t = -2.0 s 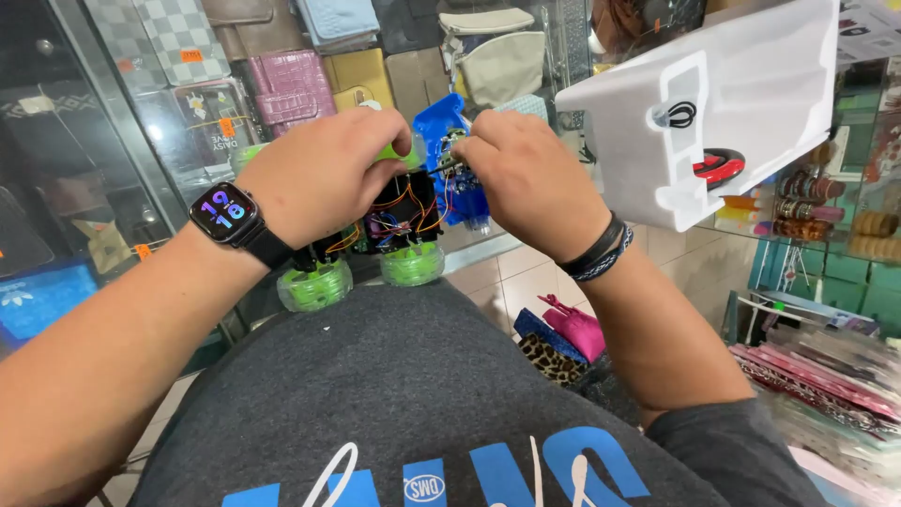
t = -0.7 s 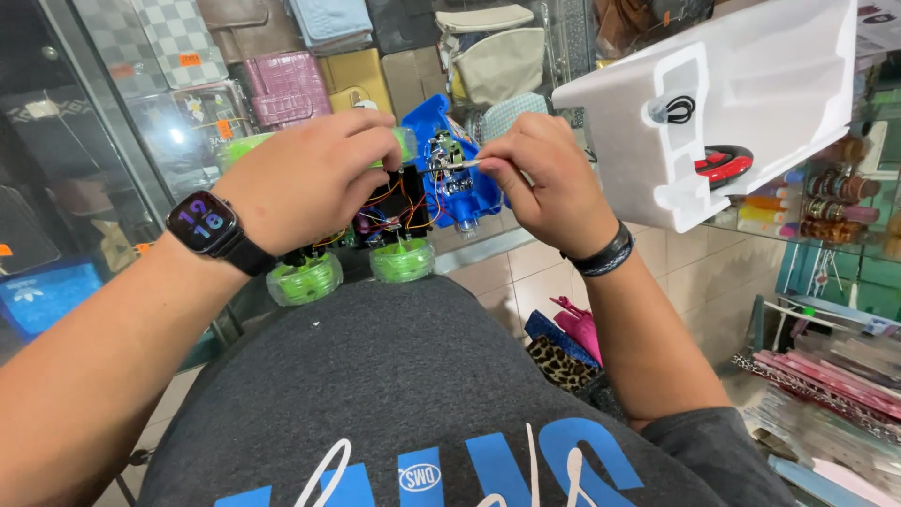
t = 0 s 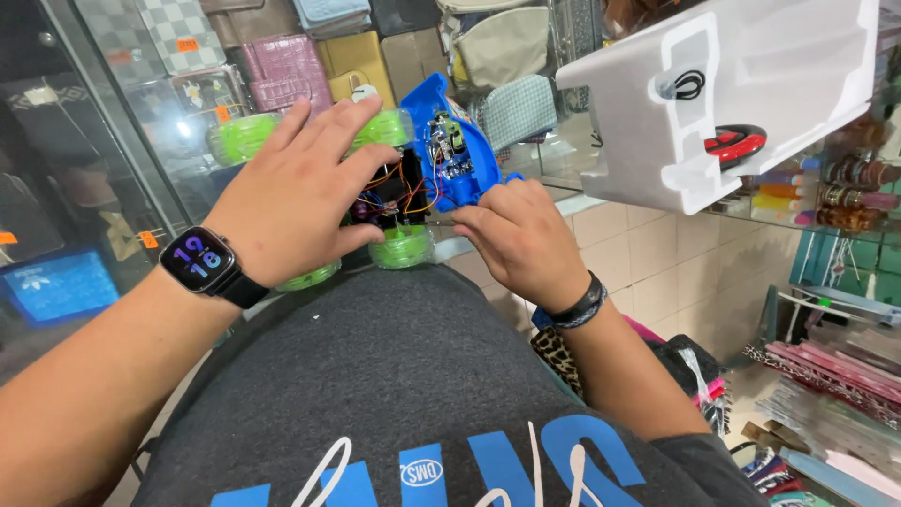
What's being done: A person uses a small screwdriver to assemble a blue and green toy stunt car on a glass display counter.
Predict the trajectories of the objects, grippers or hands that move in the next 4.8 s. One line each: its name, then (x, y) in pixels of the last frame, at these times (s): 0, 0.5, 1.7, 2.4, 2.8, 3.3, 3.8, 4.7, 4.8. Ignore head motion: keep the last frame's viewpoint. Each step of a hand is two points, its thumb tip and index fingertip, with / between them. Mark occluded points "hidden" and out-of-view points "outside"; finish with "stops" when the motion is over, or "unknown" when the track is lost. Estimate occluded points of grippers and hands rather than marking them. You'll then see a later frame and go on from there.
blue toy car body shell with clear dome: (449, 144) (449, 144) (449, 132) (389, 100) (334, 112) (269, 109) (249, 137) (285, 226) (295, 229)
small metal screwdriver: (448, 221) (478, 215) (508, 158) (459, 173) (420, 185) (514, 166) (572, 120) (562, 105) (567, 95)
left hand: (374, 240)/(387, 156) (386, 237)/(399, 152) (426, 130)/(441, 54) (319, 80)/(321, 37) (259, 92)/(275, 52) (200, 76)/(194, 75) (167, 92)/(168, 92) (194, 140)/(226, 132) (198, 137)/(234, 136)
right hand: (459, 226)/(453, 217) (495, 224)/(487, 210) (488, 166)/(511, 181) (444, 144)/(487, 163) (399, 160)/(435, 169) (492, 155)/(481, 172) (566, 133)/(580, 103) (558, 101)/(558, 97) (563, 91)/(563, 86)

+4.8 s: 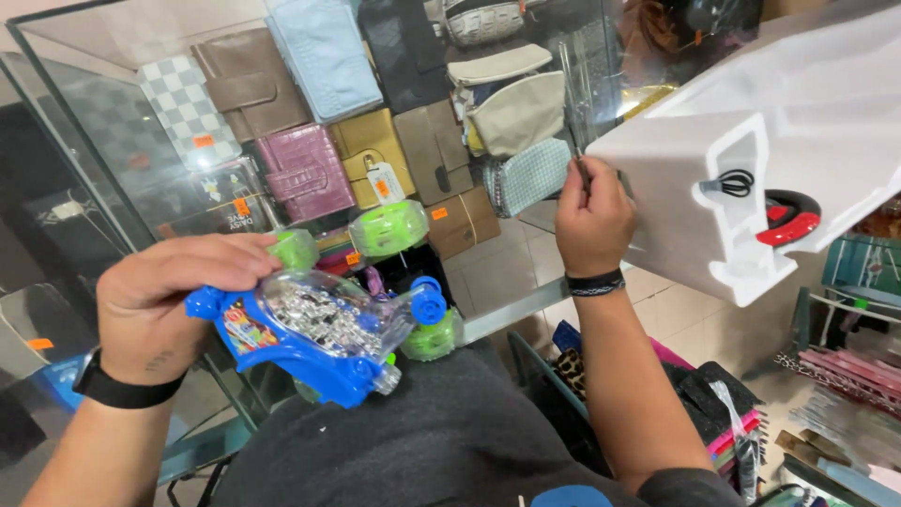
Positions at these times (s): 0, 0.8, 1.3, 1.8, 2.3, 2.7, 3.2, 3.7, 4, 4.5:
blue toy car body shell with clear dome: (313, 331) (278, 316) (268, 323) (272, 313) (271, 316) (258, 336) (245, 335) (264, 313) (282, 309) (275, 334)
small metal screwdriver: (583, 172) (537, 152) (505, 145) (518, 152) (509, 153) (508, 155) (507, 153) (483, 153) (486, 163) (486, 163)
left hand: (215, 298)/(249, 282) (195, 299)/(202, 322) (174, 309)/(177, 347) (182, 300)/(158, 335) (163, 288)/(153, 335) (128, 291)/(128, 347) (126, 290)/(115, 331) (146, 281)/(135, 326) (174, 288)/(157, 313) (178, 336)/(170, 346)
right hand: (578, 168)/(579, 163) (532, 155)/(533, 151) (498, 147)/(497, 144) (506, 153)/(505, 144) (500, 156)/(497, 148) (500, 156)/(498, 150) (499, 155)/(496, 150) (486, 158)/(489, 150) (472, 240)/(463, 232) (420, 328)/(395, 336)

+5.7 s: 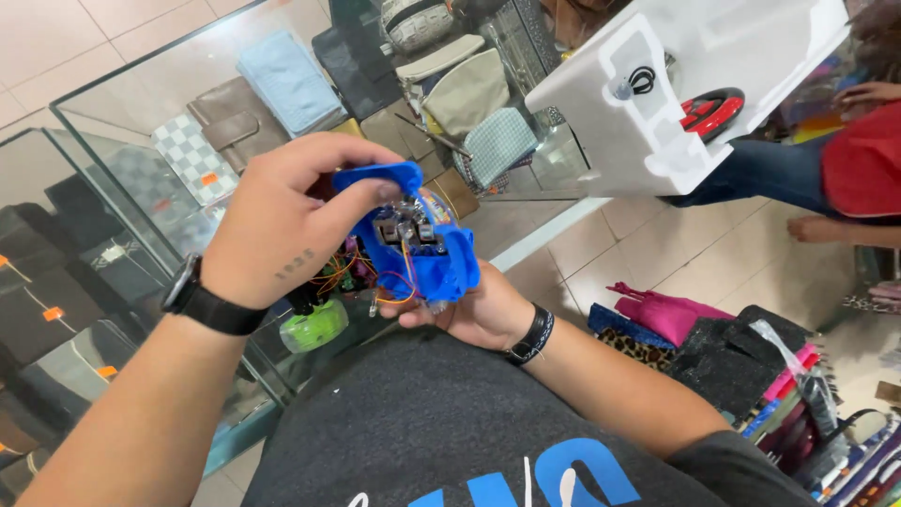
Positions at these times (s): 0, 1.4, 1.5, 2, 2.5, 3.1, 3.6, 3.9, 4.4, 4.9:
blue toy car body shell with clear dome: (411, 232) (391, 179) (390, 179) (385, 188) (389, 196) (386, 202) (375, 202) (379, 205) (362, 195) (384, 188)
left hand: (385, 180)/(403, 174) (348, 135)/(354, 144) (346, 136)/(355, 145) (336, 153)/(343, 160) (338, 168)/(344, 166) (328, 176)/(331, 174) (323, 177)/(332, 175) (326, 178)/(333, 183) (305, 175)/(312, 180) (328, 162)/(334, 165)
right hand: (426, 268)/(384, 267) (488, 225)/(405, 237) (486, 223)/(411, 244) (459, 248)/(449, 271) (430, 261)/(422, 255) (475, 235)/(415, 243) (482, 231)/(410, 247) (481, 229)/(417, 253) (498, 206)/(476, 218) (488, 177)/(483, 174)

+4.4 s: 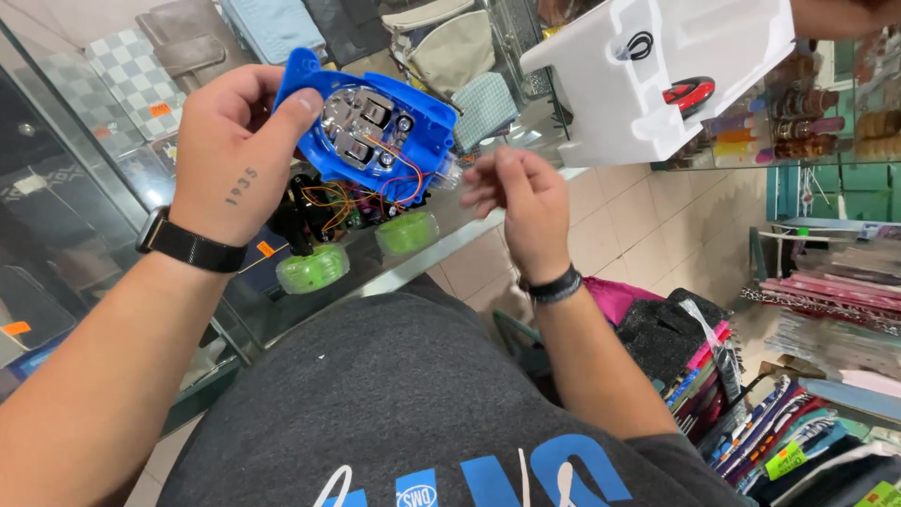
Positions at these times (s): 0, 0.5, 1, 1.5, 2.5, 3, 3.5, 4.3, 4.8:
blue toy car body shell with clear dome: (369, 127) (396, 119) (412, 100) (415, 106) (417, 105) (418, 104) (415, 102) (374, 107) (387, 111)
small metal screwdriver: hidden hidden (525, 202) (483, 206) (482, 197) (487, 192) (497, 182) hidden hidden
left hand: (310, 95)/(316, 104) (340, 82)/(345, 88) (362, 67)/(363, 72) (363, 70)/(365, 77) (369, 71)/(370, 76) (367, 69)/(368, 74) (363, 69)/(367, 72) (312, 68)/(313, 66) (326, 82)/(328, 79)
right hand: (502, 154)/(477, 167) (480, 134)/(477, 130) (546, 225)/(553, 216) (489, 239)/(502, 226) (486, 217)/(497, 207) (493, 209)/(504, 198) (497, 195)/(505, 183) (464, 183)/(447, 182) (439, 182)/(439, 177)

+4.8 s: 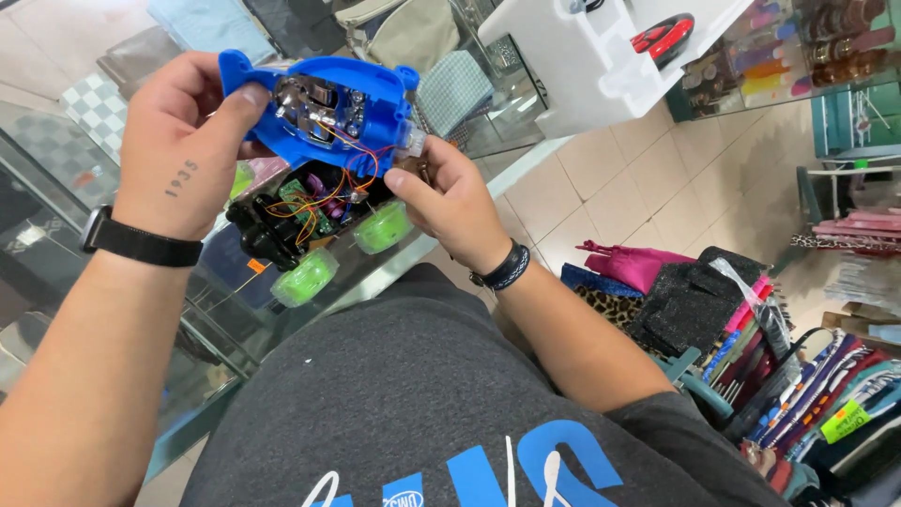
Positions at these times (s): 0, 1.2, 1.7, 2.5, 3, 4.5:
blue toy car body shell with clear dome: (327, 110) (254, 146) (179, 170) (169, 178) (171, 160) (268, 76)
left hand: (256, 91)/(258, 88) (161, 165)/(159, 165) (113, 229)/(103, 234) (132, 250)/(79, 239) (128, 221)/(41, 140) (286, 119)/(180, 38)
right hand: (388, 175)/(391, 170) (365, 173)/(358, 150) (362, 166)/(359, 125) (371, 184)/(348, 162) (374, 180)/(368, 166) (354, 37)/outside

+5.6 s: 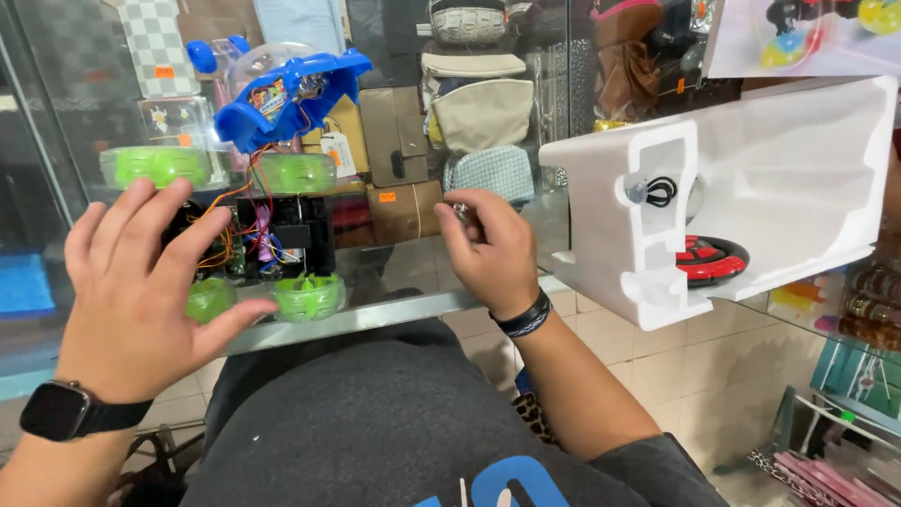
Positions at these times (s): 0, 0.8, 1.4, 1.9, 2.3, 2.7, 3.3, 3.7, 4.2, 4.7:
black toy car chassis with green wheels: (246, 237) (246, 237) (246, 237) (246, 237) (234, 240) (255, 244) (260, 245) (259, 249) stops
small metal screwdriver: (462, 213) (410, 152) (389, 165) (330, 248) (325, 262) (326, 260) (329, 262) (322, 274) (318, 288) (289, 286)
left hand: (276, 308)/(226, 212) outside (382, 476)/(383, 432) unknown
right hand: (446, 207)/(447, 199) (401, 148)/(402, 130) (378, 163)/(370, 145) (341, 249)/(335, 218) (328, 267)/(330, 235) (323, 272)/(315, 244) (321, 280)/(318, 252) (313, 290)/(315, 261) (310, 300)/(309, 266) (296, 294)/(284, 244)

